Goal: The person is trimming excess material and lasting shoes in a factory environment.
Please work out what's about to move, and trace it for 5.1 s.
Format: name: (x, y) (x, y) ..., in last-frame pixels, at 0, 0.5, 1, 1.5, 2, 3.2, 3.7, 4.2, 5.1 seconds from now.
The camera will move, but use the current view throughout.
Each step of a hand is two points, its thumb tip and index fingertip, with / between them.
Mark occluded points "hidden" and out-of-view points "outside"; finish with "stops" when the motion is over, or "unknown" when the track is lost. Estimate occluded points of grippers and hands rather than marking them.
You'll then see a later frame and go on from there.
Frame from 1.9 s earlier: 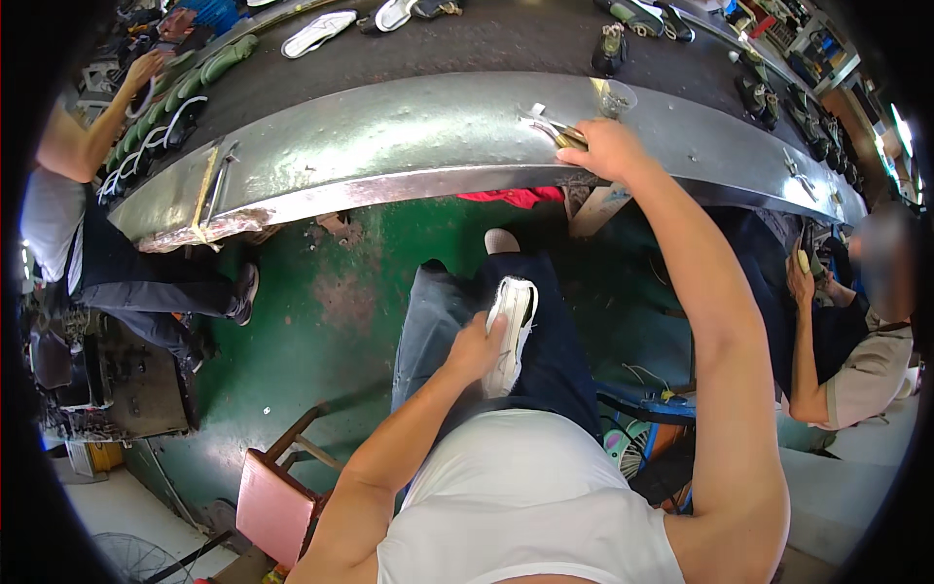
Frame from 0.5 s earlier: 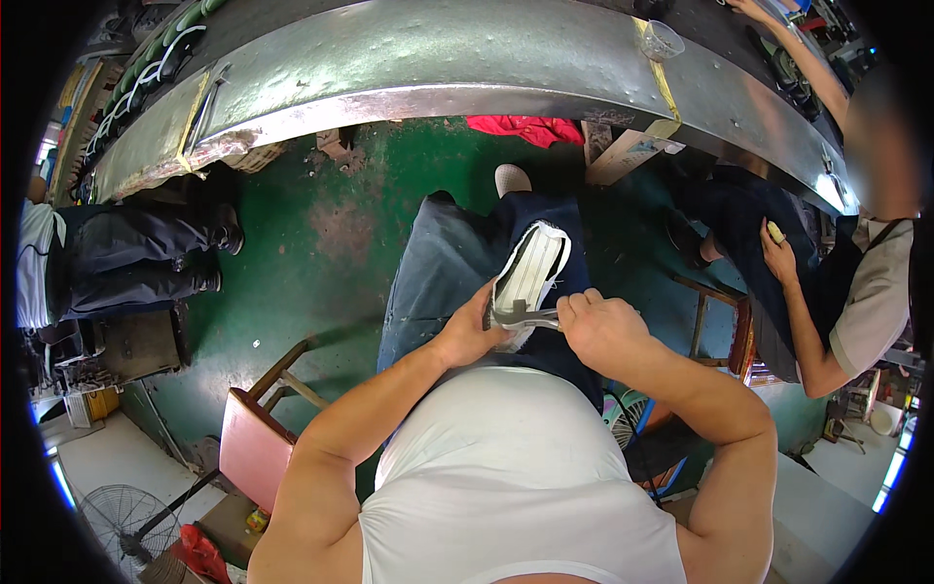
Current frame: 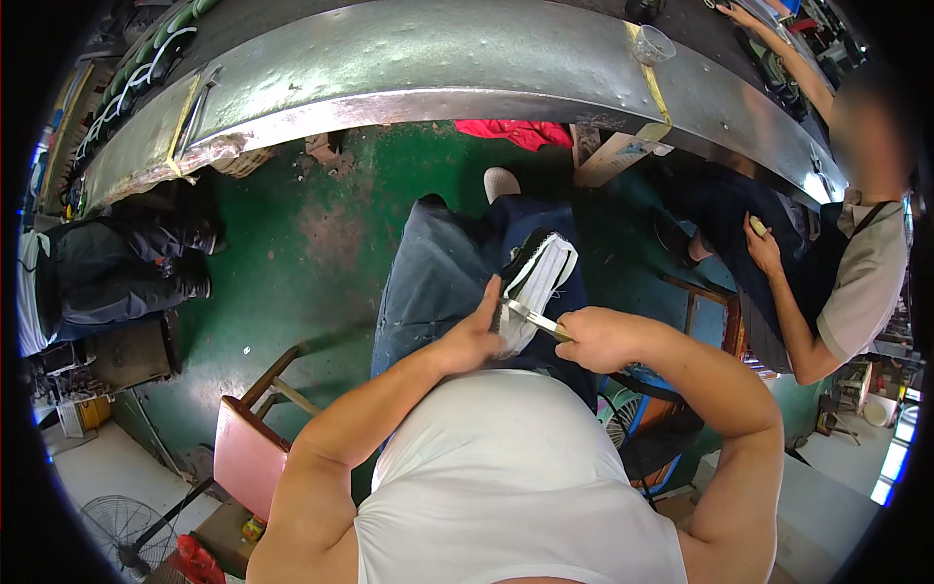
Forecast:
metal lasting pliers: (540, 321) (531, 323) (569, 287) (538, 297) (528, 337) (550, 318) (550, 314) (564, 306) (566, 296)
left hand: (512, 330)/(496, 273) (480, 274)/(492, 268) (513, 303)/(523, 266) (497, 320)/(486, 284) (504, 341)/(490, 289) (489, 283)/(503, 255) (501, 282)/(497, 280) (518, 277)/(511, 284) (515, 253)/(522, 264)
right hand: (564, 355)/(576, 346) (549, 353)/(548, 333) (571, 318)/(578, 322) (550, 315)/(560, 319) (539, 343)/(549, 338) (557, 354)/(562, 349) (561, 352)/(564, 353) (573, 324)/(566, 334) (577, 329)/(583, 330)

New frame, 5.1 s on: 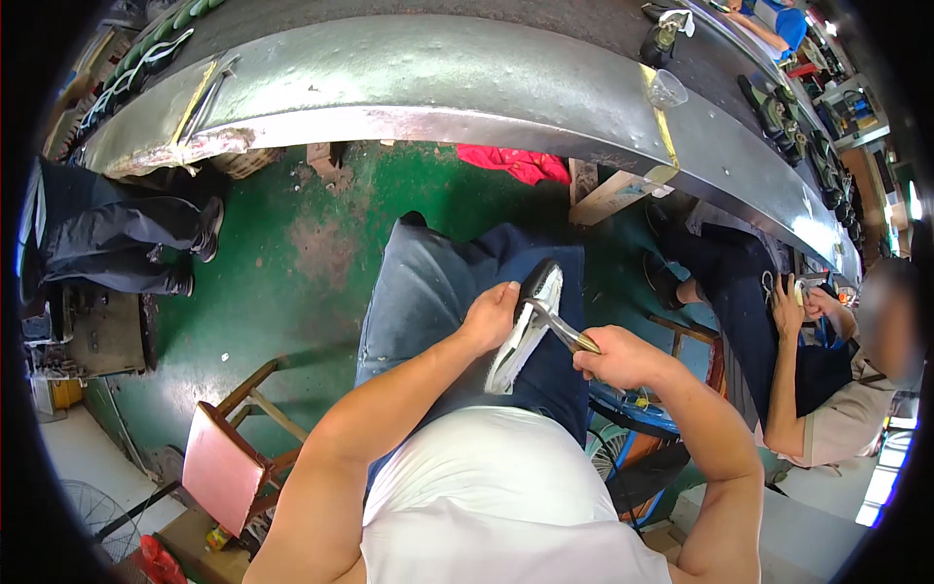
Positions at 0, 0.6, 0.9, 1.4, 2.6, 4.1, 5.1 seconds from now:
metal lasting pliers: (563, 328) (529, 330) (523, 334) (516, 338) (534, 368) (529, 388) (557, 367)
left hand: (513, 284)/(518, 295) (479, 298)/(496, 303) (499, 299)/(493, 288) (508, 291)/(502, 284) (527, 303)/(504, 301) (519, 333)/(499, 298) (503, 376)/(469, 312)
right hand: (574, 362)/(578, 363) (541, 353)/(556, 353) (537, 354)/(552, 356) (522, 356)/(523, 368) (576, 387)/(565, 357) (559, 402)/(561, 392) (576, 381)/(569, 387)

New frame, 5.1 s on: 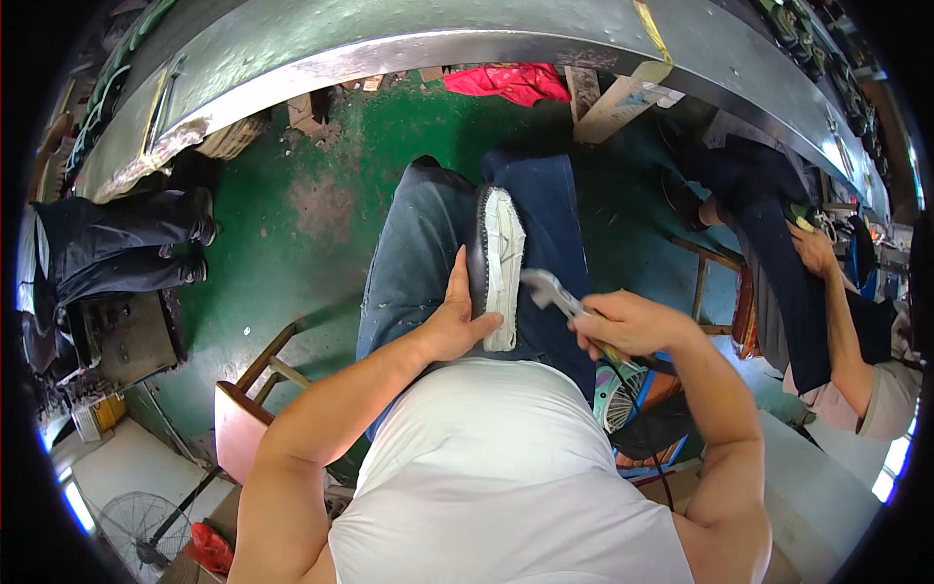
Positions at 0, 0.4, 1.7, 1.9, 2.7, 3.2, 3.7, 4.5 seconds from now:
metal lasting pliers: (566, 302) (515, 231) (549, 307) (552, 299) stops
black shoe on green last: (498, 269) (501, 273) (464, 212) (472, 222) (484, 257) (504, 174) outside outside
left hand: (497, 319)/(457, 252) (500, 320)/(468, 250) (408, 185)/(473, 186) (423, 192)/(476, 198) (456, 224)/(492, 232) (458, 192)/(454, 143) (388, 78)/(401, 66) outside
right hand: (574, 322)/(570, 328) (519, 249)/(537, 260) (552, 326)/(556, 292) (518, 334)/(522, 271) (485, 323)/(508, 261) (514, 281)/(525, 204) outside outside

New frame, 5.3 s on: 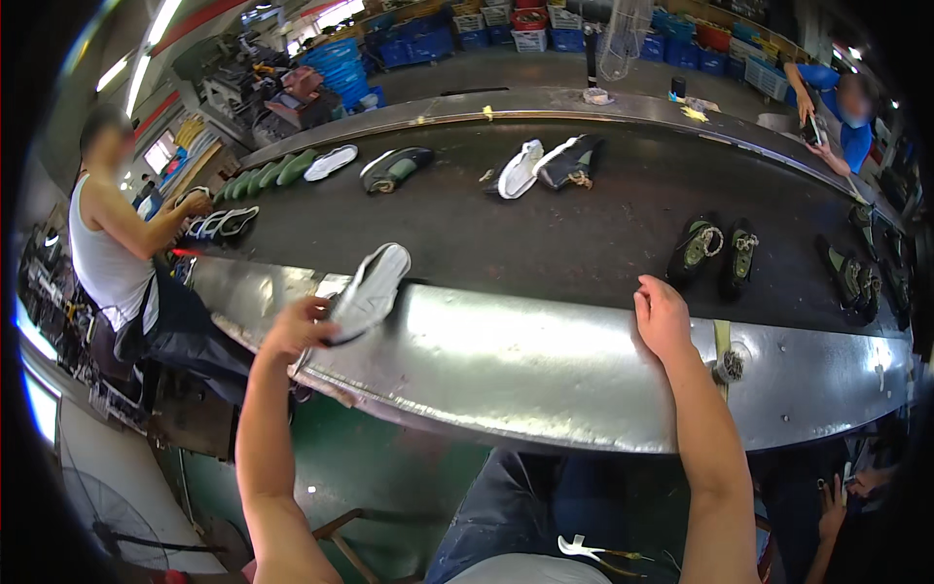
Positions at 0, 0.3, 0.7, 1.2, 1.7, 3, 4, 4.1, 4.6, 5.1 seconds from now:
metal lasting pliers: (595, 553) (595, 553) (608, 572) (607, 558) (560, 553) (554, 511) (610, 540) (610, 533) (604, 499) (609, 546)
black shoe on green last: (365, 293) (364, 333) (533, 537) (535, 551) (497, 575) (506, 553) outside outside (554, 554) (566, 551)
left hand: (339, 314)/(329, 298) (375, 351)/(341, 322) (522, 555)/(510, 522) (564, 530)/(560, 501) (493, 568)/(496, 531) (499, 533)/(499, 512) outside outside (539, 550)/(546, 536) outside/(546, 546)
right hand: (636, 302)/(640, 291) (588, 563)/(605, 544) outside outside outside (532, 556)/(538, 548) outside outside/(582, 580) (569, 560)/(580, 543) outside/(609, 581)

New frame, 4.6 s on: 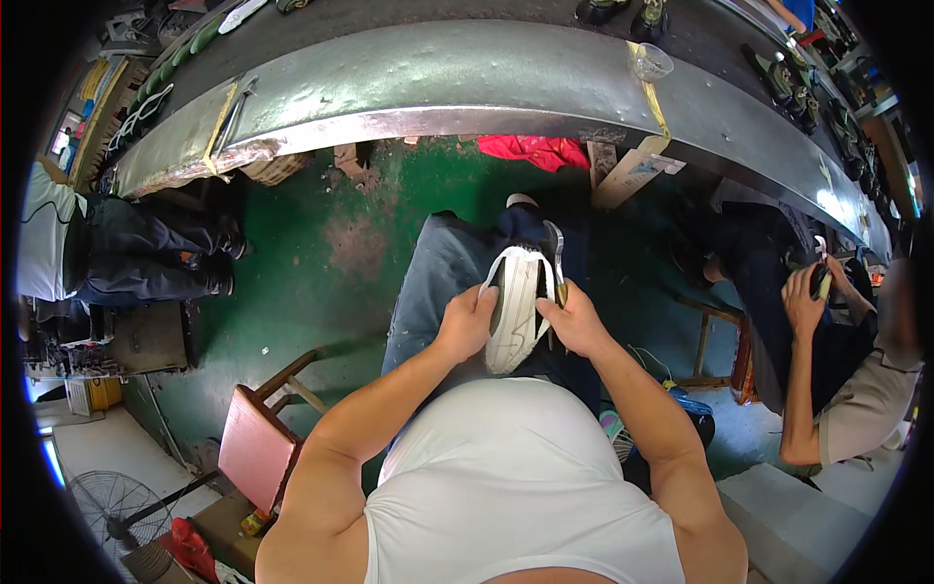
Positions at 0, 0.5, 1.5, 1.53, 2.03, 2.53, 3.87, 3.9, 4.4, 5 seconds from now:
metal lasting pliers: (558, 269) (570, 319) (542, 332) (544, 326) (545, 301) (559, 254) (602, 321) (601, 322) (552, 318) (543, 309)
black shoe on green last: (515, 310) (527, 305) (530, 293) (532, 292) (526, 290) (529, 288) (517, 272) (518, 274) (536, 299) (521, 293)
left hand: (497, 294)/(501, 283) (513, 351)/(504, 300) (490, 291)/(494, 288) (492, 291)/(494, 288) (506, 302)/(496, 270) (520, 310)/(527, 272) (523, 268)/(512, 224) (531, 257)/(519, 227) (512, 317)/(513, 300) (514, 291)/(508, 267)
right hand: (533, 306)/(541, 289) (577, 349)/(586, 333) (554, 357)/(563, 348) (560, 357)/(568, 347) (554, 318)/(562, 311) (566, 279)/(572, 289) (594, 351)/(589, 340) (593, 353)/(588, 341) (574, 348)/(572, 318) (555, 333)/(560, 325)

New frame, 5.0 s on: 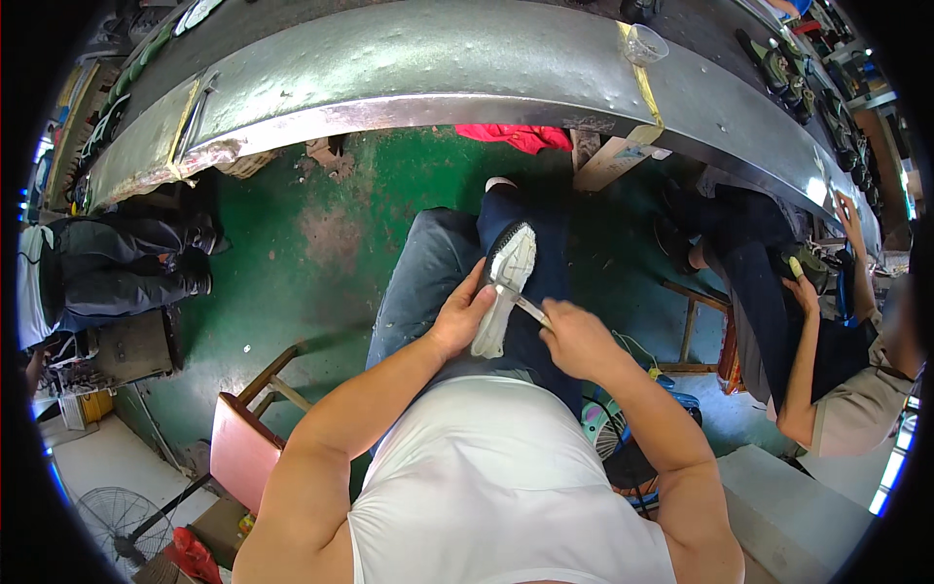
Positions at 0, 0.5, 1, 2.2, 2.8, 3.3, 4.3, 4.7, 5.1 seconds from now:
metal lasting pliers: (525, 305) (531, 298) (536, 257) (554, 298) (533, 352) (530, 347) (533, 273) stops
black shoe on green last: (502, 288) (506, 290) (507, 292) (504, 288) (439, 120) (441, 145) (445, 167) (440, 172) (424, 152)
left hand: (494, 287)/(488, 259) (498, 294)/(507, 254) (502, 300)/(516, 267) (489, 310)/(480, 266) (384, 98)/(461, 95) (397, 133)/(470, 136) (397, 172)/(454, 167) (384, 161)/(466, 168) (370, 156)/(454, 152)
right hand: (538, 331)/(543, 322) (527, 330)/(524, 327) (541, 271)/(547, 293) (553, 319)/(551, 332) (546, 368)/(561, 350) (547, 366)/(561, 347) (503, 224)/(510, 231) (480, 116)/(490, 120) (469, 208)/(484, 163)

